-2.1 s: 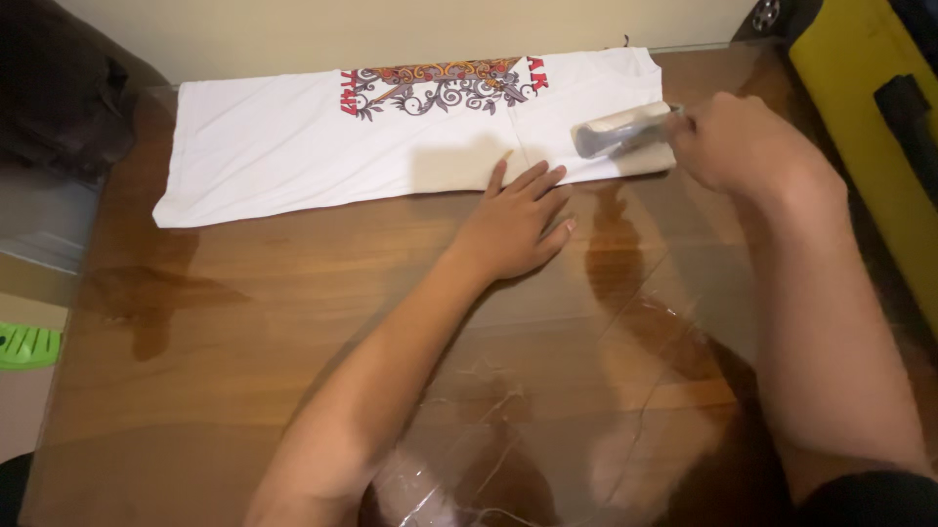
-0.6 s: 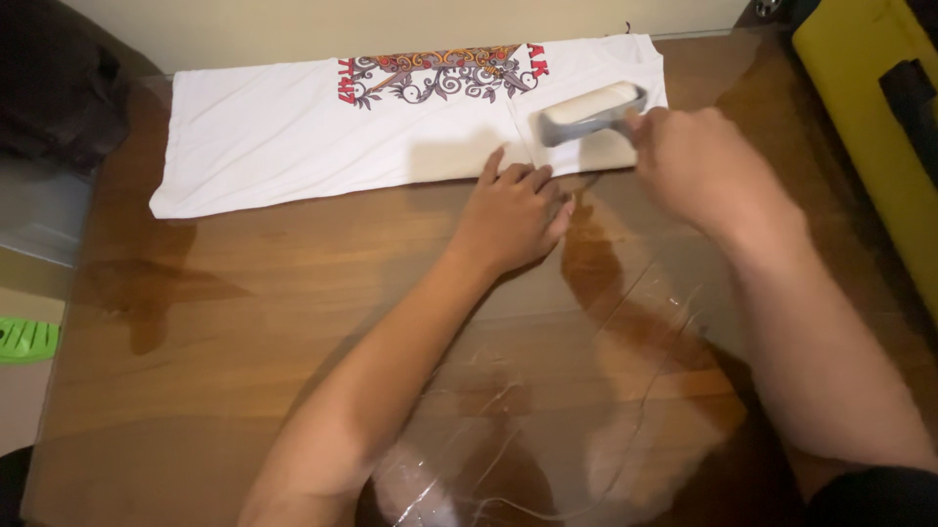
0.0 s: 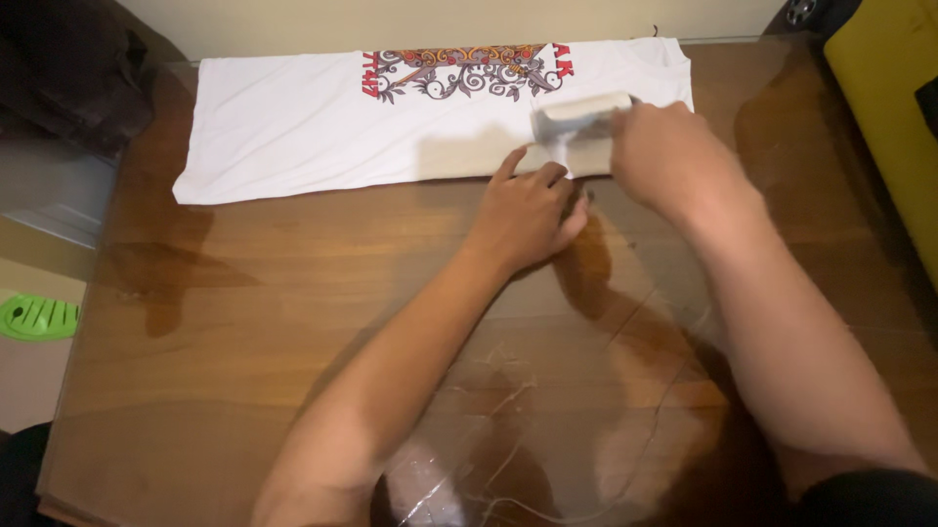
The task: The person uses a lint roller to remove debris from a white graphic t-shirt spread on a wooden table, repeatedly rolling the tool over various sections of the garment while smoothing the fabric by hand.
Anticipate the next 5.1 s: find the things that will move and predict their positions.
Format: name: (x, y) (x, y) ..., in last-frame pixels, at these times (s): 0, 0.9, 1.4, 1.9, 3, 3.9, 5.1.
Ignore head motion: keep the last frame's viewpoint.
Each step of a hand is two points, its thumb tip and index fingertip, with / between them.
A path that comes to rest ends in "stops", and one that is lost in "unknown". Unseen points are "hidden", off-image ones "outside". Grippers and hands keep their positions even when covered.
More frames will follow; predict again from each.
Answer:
grey-handled lint roller: (586, 119) (613, 154) (692, 124) (779, 113) (770, 132) (770, 132) (664, 52)
white graphic t-shirt: (437, 105) (437, 105) (437, 105) (437, 105) (446, 107) (451, 116) (427, 144)
left hand: (582, 201)/(568, 193) (538, 188)/(548, 139) (558, 189)/(560, 154) (584, 166)/(572, 162) (317, 189)/(290, 157) (227, 194)/(223, 193) (576, 203)/(579, 190)
right hand: (630, 129)/(622, 132) (662, 182)/(668, 186) (756, 134)/(760, 161) (803, 155)/(807, 164) (645, 156)/(637, 144) (649, 185)/(650, 166) (691, 98)/(705, 81)

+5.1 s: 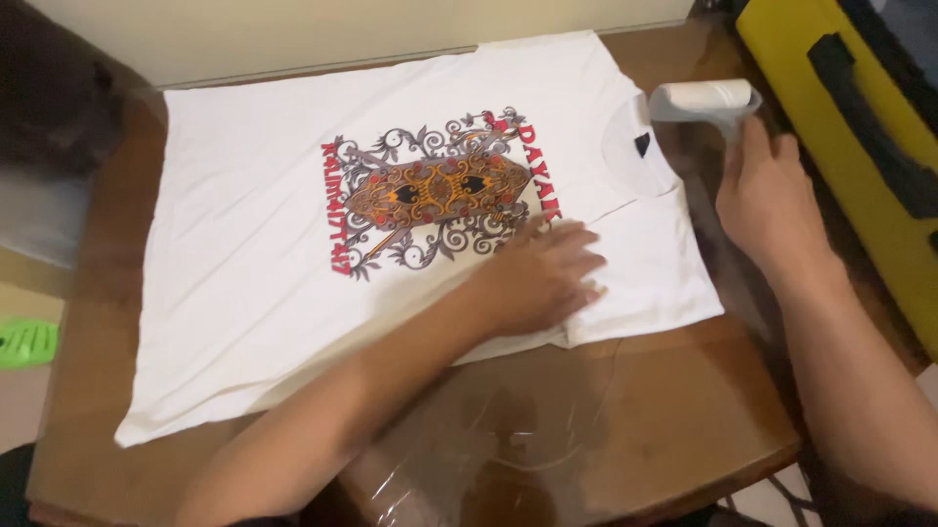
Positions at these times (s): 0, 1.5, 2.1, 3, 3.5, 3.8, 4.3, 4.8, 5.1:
grey-handled lint roller: (708, 105) (645, 137) (621, 83) (575, 116) (568, 109) (590, 167) (595, 176) (581, 161) (547, 154)
left hand: (590, 290)/(592, 266) (610, 323)/(619, 285) (610, 324)/(619, 287) (611, 324)/(620, 290) (609, 330)/(618, 291) (610, 326)/(620, 289) (610, 329)/(622, 289) (611, 321)/(618, 294) (614, 329)/(622, 296)
right hand: (733, 153)/(749, 124) (681, 183)/(685, 163) (652, 94)/(659, 94) (611, 128)/(618, 136) (604, 139)/(614, 139) (640, 189)/(648, 201) (644, 213)/(652, 208) (637, 192)/(647, 184) (595, 177)/(604, 176)

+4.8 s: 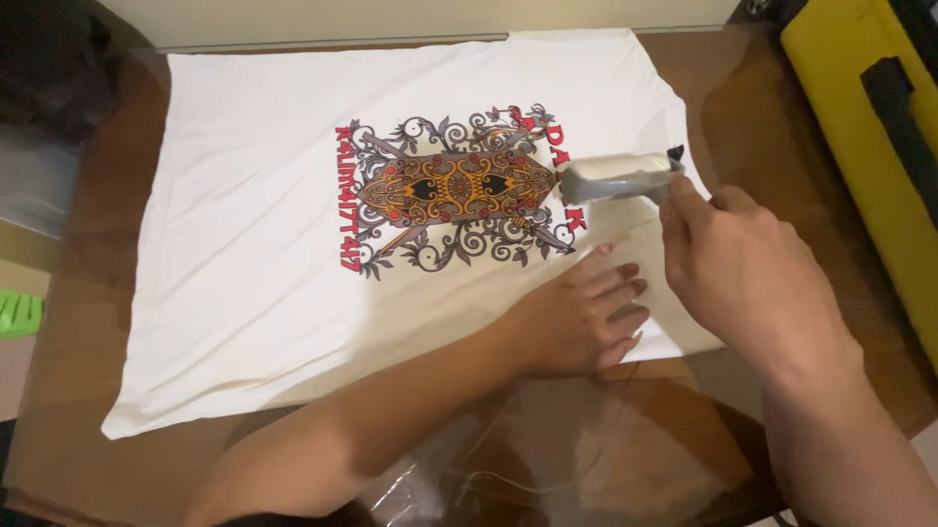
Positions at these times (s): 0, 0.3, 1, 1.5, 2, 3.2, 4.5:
grey-handled lint roller: (623, 179) (588, 168) (561, 112) (573, 165) (592, 211) (508, 120) (546, 217)
left hand: (629, 340)/(637, 312) (631, 348)/(642, 314) (635, 344)/(640, 313) (637, 347)/(643, 313) (634, 358)/(646, 315) (551, 346)/(560, 303) (552, 358)/(562, 320)
right hand: (673, 212)/(683, 202) (628, 191)/(636, 189) (587, 124)/(603, 135) (618, 165)/(637, 182) (645, 253)/(655, 243) (535, 128)/(548, 132) (606, 266)/(612, 242)

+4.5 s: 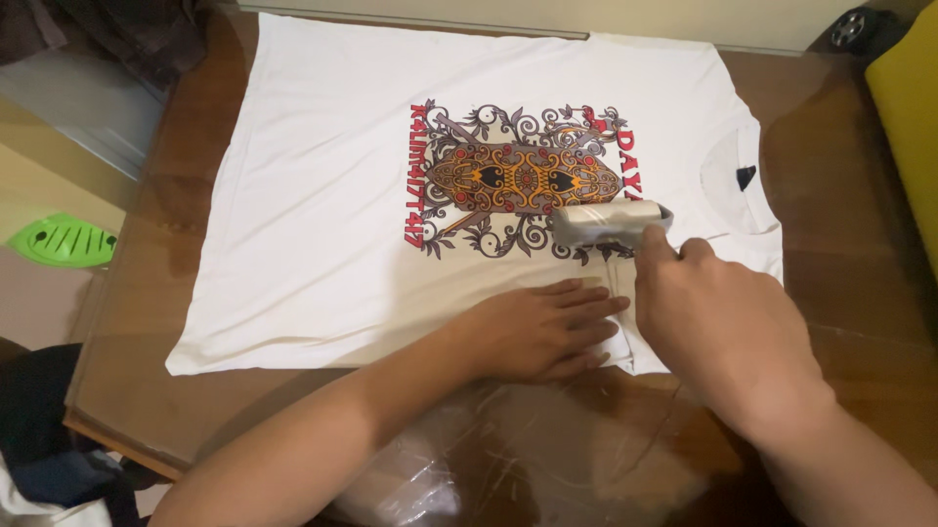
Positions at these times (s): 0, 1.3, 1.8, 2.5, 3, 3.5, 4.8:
grey-handled lint roller: (614, 224) (558, 156) (539, 114) (563, 194) (566, 213) (576, 230) (484, 126)
right hand: (669, 280)/(677, 257) (597, 183)/(605, 178) (562, 122)/(571, 126) (608, 236)/(613, 222) (622, 267)/(632, 247) (630, 277)/(636, 248) (514, 141)/(526, 155)

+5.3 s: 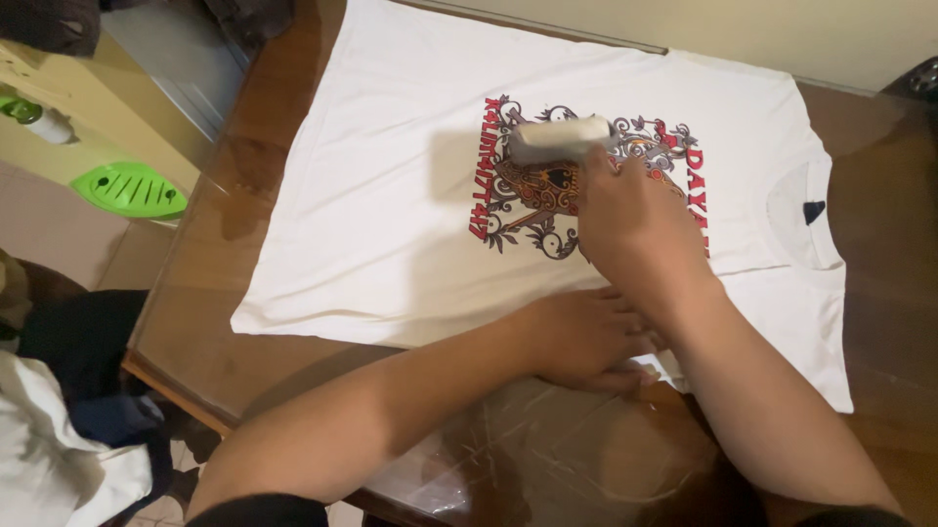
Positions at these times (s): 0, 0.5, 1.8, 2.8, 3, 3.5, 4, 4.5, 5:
grey-handled lint roller: (564, 142) (584, 218) (564, 217) (486, 195) (547, 207) (444, 188) (425, 184) (394, 175) (382, 175)
left hand: (641, 384)/(662, 343) (635, 389)/(669, 354) (649, 382)/(663, 347) (641, 385)/(663, 341) (643, 385)/(666, 337) (645, 385)/(670, 339) (645, 378)/(672, 327) (649, 384)/(680, 328) (648, 382)/(674, 336)
right hand: (594, 181)/(604, 157) (631, 269)/(648, 241) (639, 237)/(623, 185) (568, 203)/(543, 164) (614, 210)/(592, 180) (522, 203)/(502, 166) (505, 189)/(485, 160) (463, 180)/(458, 151) (452, 175)/(439, 161)

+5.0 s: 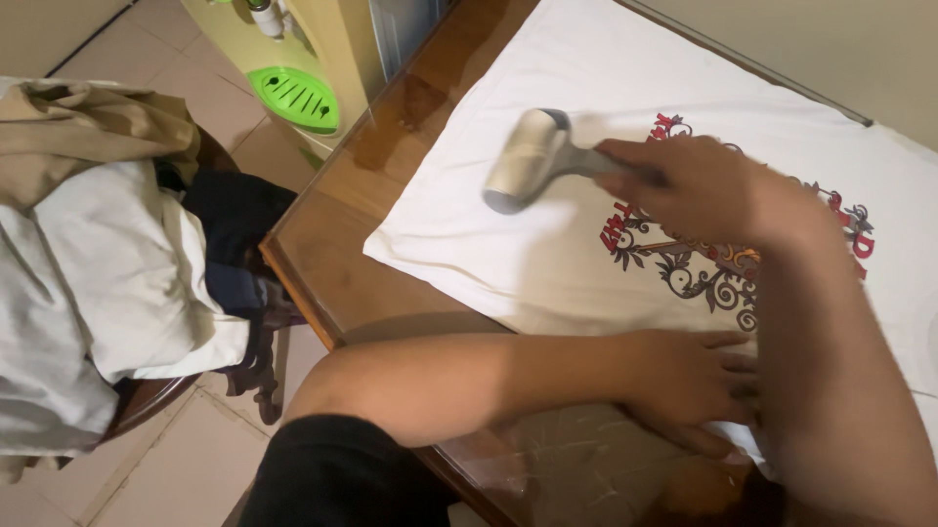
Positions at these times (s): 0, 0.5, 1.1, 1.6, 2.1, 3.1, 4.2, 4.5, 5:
grey-handled lint roller: (535, 160) (486, 133) (538, 109) (520, 70) (559, 85) (618, 113) (670, 145) stops
left hand: (730, 460)/(774, 425) (729, 465)/(783, 421) (520, 38)/(529, 42) (466, 148)/(448, 164) (480, 142)/(450, 145) (523, 111)/(509, 68) (553, 132)/(555, 93) (564, 132)/(549, 88) (571, 140)/(544, 84)
right hand: (609, 182)/(595, 163) (544, 146)/(535, 110) (618, 125)/(605, 96) (585, 88)/(575, 73) (627, 96)/(613, 83) (699, 144)/(673, 116) (753, 155)/(741, 132) (748, 157)/(738, 131) (755, 168)/(739, 134)

